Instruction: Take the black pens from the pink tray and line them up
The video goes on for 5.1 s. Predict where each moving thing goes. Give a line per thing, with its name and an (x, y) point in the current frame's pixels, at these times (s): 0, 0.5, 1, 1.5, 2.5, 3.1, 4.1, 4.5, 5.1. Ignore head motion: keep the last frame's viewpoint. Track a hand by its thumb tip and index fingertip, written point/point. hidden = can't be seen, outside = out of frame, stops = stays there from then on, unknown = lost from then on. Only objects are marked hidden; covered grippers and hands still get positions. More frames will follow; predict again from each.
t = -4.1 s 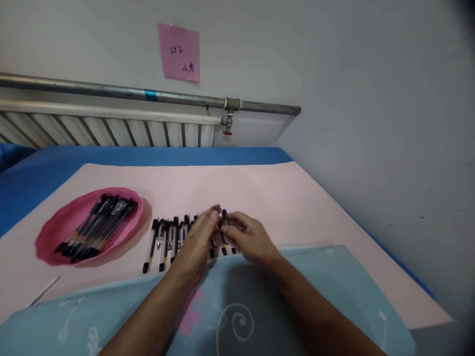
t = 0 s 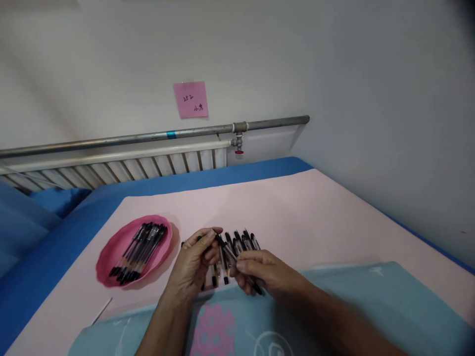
black pen with clear barrel: (239, 264) (236, 262) (234, 253) (236, 260) (239, 260) (268, 243) (262, 249) stops
thin black ink refill: hidden hidden hidden hidden hidden (200, 236) (236, 256) (241, 259) (264, 240)
clear and black pen cap: (200, 240) (199, 240) (196, 241) (195, 240) (196, 238) (169, 238) (202, 242) (216, 248) (218, 259)
left hand: (216, 232)/(220, 230) (214, 231)/(218, 229) (212, 230)/(214, 228) (211, 230)/(214, 227) (215, 233)/(215, 231) (179, 225)/(176, 226) (217, 235)/(213, 235) (233, 240)/(231, 244) (224, 239)/(230, 237)
right hand: (236, 265)/(237, 274) (237, 259)/(237, 264) (237, 257)/(238, 261) (237, 260)/(239, 267) (239, 260)/(242, 267) (270, 241)/(267, 245) (260, 246)/(255, 251) (249, 269)/(246, 271) (268, 244)/(265, 247)

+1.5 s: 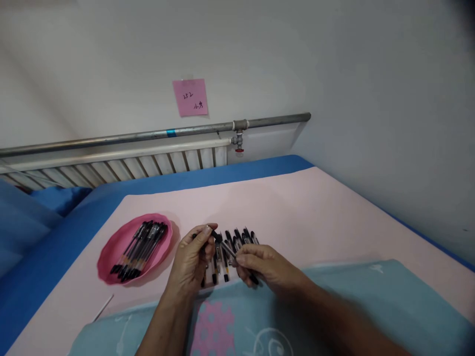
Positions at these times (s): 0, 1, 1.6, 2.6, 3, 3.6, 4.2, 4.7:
black pen with clear barrel: (235, 257) (239, 257) (268, 241) (261, 246) stops
thin black ink refill: hidden hidden (200, 234) (235, 254) (241, 257) (264, 238) (264, 241) (264, 244)
clear and black pen cap: (195, 237) (196, 236) (169, 235) (202, 239) (216, 245) (218, 256) (225, 259) (220, 259)
left hand: (211, 228)/(214, 225) (215, 230)/(215, 229) (179, 223)/(176, 223) (217, 232)/(213, 233) (233, 238)/(231, 242) (224, 236)/(230, 235) (227, 238)/(237, 235) (226, 236)/(231, 235)
right hand: (237, 258)/(239, 265) (239, 258)/(242, 264) (270, 239)/(267, 242) (260, 244)/(255, 248) (249, 266)/(246, 268) (268, 242)/(265, 245) (245, 258)/(235, 255) (271, 243)/(267, 247)

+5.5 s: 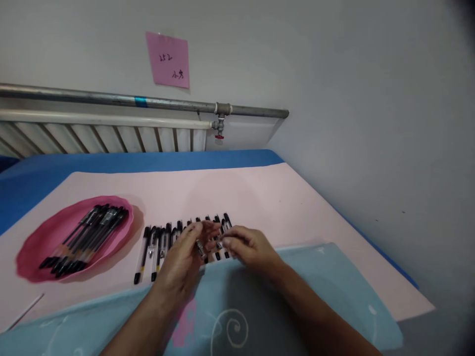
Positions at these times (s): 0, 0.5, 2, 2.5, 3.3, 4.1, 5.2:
clear and black pen cap: (220, 243) (233, 223) stops
black pen with clear barrel: hidden hidden (82, 220) (204, 236) (212, 256) (207, 257) (209, 253)
clear and black pen cap: hidden hidden hidden (194, 208) (164, 230) (157, 231) (141, 225)
left hand: (203, 224)/(211, 223) (192, 217)/(197, 211) (111, 225)/(106, 224) (200, 226)/(200, 226) (187, 222)/(194, 218) (185, 219)/(191, 219) (167, 211)/(171, 211)
right hand: (227, 239)/(221, 241) (234, 225)/(232, 224) (236, 222)/(236, 229) (212, 243)/(205, 243) (213, 254)/(210, 258) (209, 256)/(202, 267) (209, 258)/(212, 257)

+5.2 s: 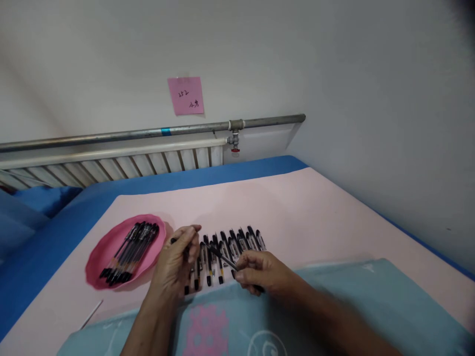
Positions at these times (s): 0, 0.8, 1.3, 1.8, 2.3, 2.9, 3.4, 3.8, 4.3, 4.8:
black pen with clear barrel: (237, 269) (260, 239) (268, 245) stops
thin black ink refill: (207, 246) (193, 230) (204, 238) (243, 263) (251, 257) (248, 256) (276, 226) (272, 240) hidden hidden
clear and black pen cap: (175, 241) (153, 241) (165, 241) (204, 250) (213, 252) (210, 251) (206, 250) (207, 251) (209, 252) (224, 263)
left hand: (195, 228)/(198, 228) (175, 226)/(172, 225) (186, 229)/(184, 228) (225, 241)/(223, 244) (237, 247)/(233, 245) (233, 246)/(230, 247) (229, 245)/(225, 246) (229, 247)/(225, 247) (231, 248)/(228, 248) (244, 257)/(242, 250)
right hand: (237, 274)/(240, 273) (266, 244)/(262, 247) (269, 244)/(266, 244) (260, 248)/(255, 252) (269, 240)/(269, 243) (260, 259)/(256, 258) (282, 236)/(278, 238) (280, 244)/(275, 247) (278, 244)/(271, 247) (247, 269)/(242, 261)

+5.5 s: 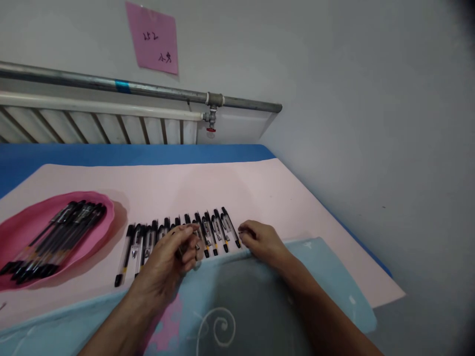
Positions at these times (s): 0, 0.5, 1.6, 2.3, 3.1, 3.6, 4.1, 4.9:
clear and black pen cap: (180, 249) (200, 246) (234, 221) stops
black pen with clear barrel: hidden hidden hidden hidden (65, 214) (70, 204) (201, 244) (204, 260)
clear and black pen cap: hidden hidden hidden hidden hidden (52, 182) (182, 216) (156, 236)
left hand: (195, 228)/(198, 227) (204, 234)/(216, 226) (194, 229)/(199, 220) (108, 207)/(112, 200) (70, 216)/(62, 219) (70, 198)/(71, 196) (181, 218)/(188, 214) (182, 224)/(191, 224)
right hand: (245, 234)/(239, 233) (208, 264)/(204, 253) (238, 222)/(237, 221) (240, 218)/(237, 219) (238, 219)/(235, 220) (237, 216)/(234, 215) (203, 254)/(205, 267) (203, 264)/(197, 277)

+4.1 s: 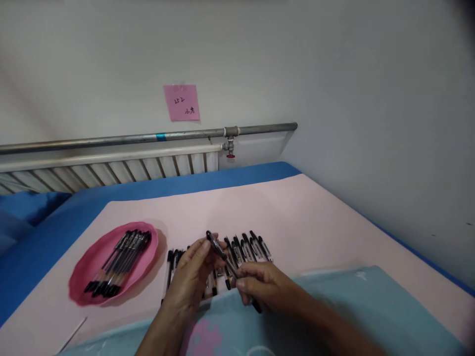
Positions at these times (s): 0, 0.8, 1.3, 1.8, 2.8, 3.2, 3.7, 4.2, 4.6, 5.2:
black pen with clear barrel: (234, 271) (238, 288) (238, 284) (237, 285) (239, 278) (270, 259) (271, 249) (270, 250) (269, 252) (268, 243)
thin black ink refill: hidden hidden hidden hidden hidden (196, 245) (202, 252) (235, 274) (236, 276) (247, 268)
clear and black pen cap: (214, 242) (194, 261) (190, 261) (190, 261) (190, 257) (160, 255) (166, 253) (194, 260) (195, 260) (212, 266)
left hand: (214, 244)/(219, 241) (215, 251)/(222, 251) (212, 248)/(217, 246) (212, 249)/(218, 246) (213, 252)/(214, 251) (180, 237)/(175, 240) (186, 241)/(182, 241) (214, 250)/(211, 252) (216, 251)/(212, 255) (232, 257)/(230, 254)
right hand: (237, 282)/(241, 296) (238, 292)/(234, 306) (240, 292)/(239, 294) (240, 284)/(237, 302) (239, 285)/(244, 287) (271, 263)/(270, 269) (273, 247)/(270, 251) (275, 249)/(269, 251) (275, 253)/(270, 252) (264, 275)/(257, 275)

